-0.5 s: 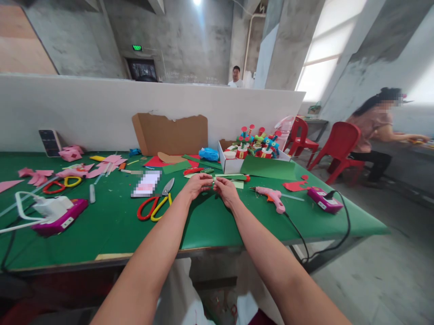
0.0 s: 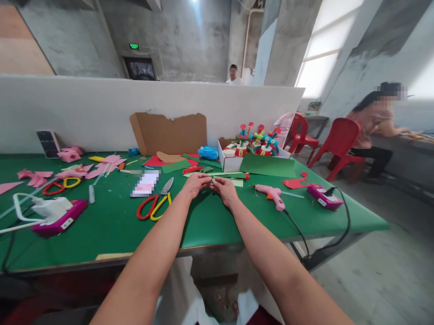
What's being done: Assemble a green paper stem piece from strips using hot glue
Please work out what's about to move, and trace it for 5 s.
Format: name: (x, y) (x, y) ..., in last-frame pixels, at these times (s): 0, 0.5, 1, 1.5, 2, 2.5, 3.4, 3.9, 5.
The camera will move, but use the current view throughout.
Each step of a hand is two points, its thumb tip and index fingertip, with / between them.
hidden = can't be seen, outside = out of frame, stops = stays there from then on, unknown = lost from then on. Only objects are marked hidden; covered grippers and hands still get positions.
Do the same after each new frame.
left hand: (214, 178)/(210, 177) (216, 179)/(211, 178) (213, 179)/(214, 179) (213, 180)/(218, 182) (214, 182)/(221, 182) (213, 172)/(215, 171) (218, 181)/(214, 182) (220, 179)/(219, 179) (211, 176)/(212, 178)
right hand: (209, 181)/(211, 178) (209, 179)/(211, 178) (211, 180)/(213, 179) (212, 179)/(213, 179) (217, 174)/(220, 178) (215, 175)/(218, 175) (213, 176)/(215, 177) (216, 175)/(218, 175) (218, 173)/(219, 181)

